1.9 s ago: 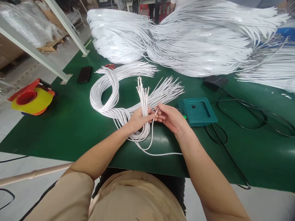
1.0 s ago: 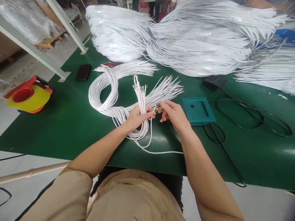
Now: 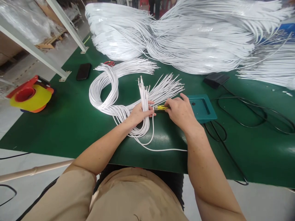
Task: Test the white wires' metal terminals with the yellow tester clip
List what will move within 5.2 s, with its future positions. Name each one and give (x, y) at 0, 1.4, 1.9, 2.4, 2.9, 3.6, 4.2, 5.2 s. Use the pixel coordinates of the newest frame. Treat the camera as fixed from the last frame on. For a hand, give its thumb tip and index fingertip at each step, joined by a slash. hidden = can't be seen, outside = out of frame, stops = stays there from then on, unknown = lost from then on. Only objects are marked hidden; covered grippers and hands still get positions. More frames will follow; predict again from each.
left hand: (155, 111)/(154, 104) (154, 108)/(153, 105) (157, 112)/(156, 110) (157, 111)/(150, 109) (158, 111)/(151, 111) (157, 111)/(149, 110) (156, 112)/(153, 106) (156, 112)/(155, 105)
right hand: (169, 108)/(166, 107) (146, 138)/(151, 144) (157, 106)/(156, 108) (154, 105)/(155, 108) (156, 102)/(156, 105) (157, 103)/(156, 103) (157, 106)/(156, 110) (171, 106)/(167, 108)

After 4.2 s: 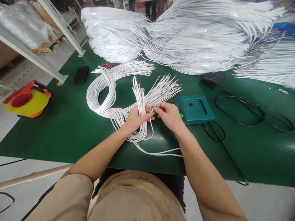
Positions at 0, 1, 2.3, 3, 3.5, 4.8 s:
bundle of white wires: (142, 109) (144, 108) (142, 108) (142, 111) stops
left hand: (154, 114)/(150, 108) (154, 114)/(153, 106) (152, 112)/(152, 108) (152, 114)/(153, 111) (152, 117)/(150, 114) (153, 122)/(147, 119)
right hand: (154, 107)/(154, 112) (169, 107)/(165, 109) (149, 138)/(152, 144) (155, 131)/(152, 133) (143, 146)/(144, 145) (166, 112)/(166, 107)

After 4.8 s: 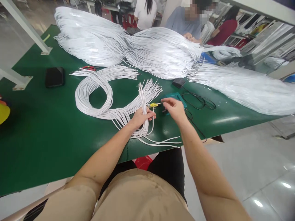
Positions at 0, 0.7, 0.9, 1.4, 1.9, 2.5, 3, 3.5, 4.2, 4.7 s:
bundle of white wires: (144, 109) (151, 117) (147, 123) (148, 126) (149, 122) (145, 118) (147, 119) (145, 119) (148, 122) (149, 121)
yellow tester clip: (153, 105) (155, 113) (158, 118) stops
teal tester box: (176, 100) (172, 113) (176, 118) (182, 117) stops
left hand: (156, 113)/(148, 113) (160, 122)/(152, 120) (158, 130)/(149, 127) (158, 132)/(151, 130) (159, 128)/(160, 119) (154, 124)/(153, 116) (153, 124)/(152, 118) (152, 125)/(150, 118) (158, 127)/(157, 124) (158, 126)/(155, 125)
right hand: (163, 105)/(160, 102) (175, 119)/(167, 103) (177, 125)/(170, 109) (157, 125)/(156, 127) (160, 123)/(158, 126) (163, 119)/(160, 119) (163, 117)/(160, 118) (172, 112)/(173, 104) (152, 137)/(155, 143) (151, 131)/(153, 136)

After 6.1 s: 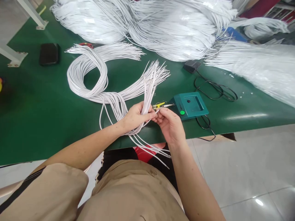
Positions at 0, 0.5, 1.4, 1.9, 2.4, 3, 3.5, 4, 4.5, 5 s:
bundle of white wires: (146, 108) (146, 108) (146, 108) (148, 109) (146, 107) (146, 104) (147, 105) (143, 104) (143, 103) (141, 102)
left hand: (157, 114)/(150, 113) (156, 115)/(152, 113) (157, 115)/(151, 113) (158, 116)/(161, 104) (157, 114)/(160, 105) (155, 110)/(154, 102) (153, 112)/(153, 105) (153, 111)/(152, 102) (152, 108)/(151, 104) (152, 110)/(145, 106)
right hand: (160, 109)/(161, 114) (159, 109)/(161, 114) (164, 107)/(160, 111) (161, 111)/(160, 112) (160, 110)/(156, 114) (167, 106)/(164, 107) (167, 104)/(165, 103) (169, 103)/(169, 98) (142, 129)/(145, 127) (142, 132)/(144, 131)

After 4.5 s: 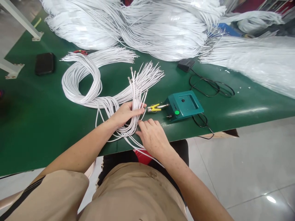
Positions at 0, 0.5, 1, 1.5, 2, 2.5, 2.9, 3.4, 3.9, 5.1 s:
bundle of white wires: (136, 105) (133, 105) (137, 110) (137, 110) (135, 109) (137, 110) (136, 110) (138, 111) stops
left hand: (146, 110)/(145, 105) (145, 112)/(138, 108) (149, 120)/(139, 115) (149, 117)/(139, 115) (150, 114)/(139, 115) (150, 115)/(140, 114) (149, 114)/(141, 114) (149, 115)/(154, 106) (149, 113)/(151, 105) (148, 114)/(150, 106)
right hand: (137, 131)/(140, 129) (138, 134)/(139, 133) (150, 103)/(152, 107) (147, 106)/(149, 108) (151, 107)/(152, 113) (152, 98)/(147, 108) (153, 104)/(150, 110) (154, 110)/(152, 112) (152, 109)/(150, 112) (150, 108)/(150, 114)

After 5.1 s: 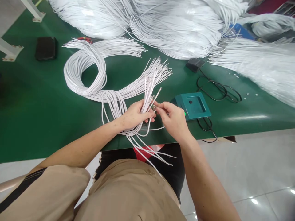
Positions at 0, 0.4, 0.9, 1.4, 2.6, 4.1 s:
left hand: (155, 113)/(157, 105) (155, 111)/(154, 102) (154, 113)/(153, 104) (153, 113)/(151, 104) (156, 114)/(145, 112) (155, 114)/(146, 113)
right hand: (157, 108)/(156, 113) (168, 107)/(165, 107) (170, 105)/(166, 108) (178, 98)/(181, 89) (153, 106)/(154, 108) (158, 102)/(154, 107)

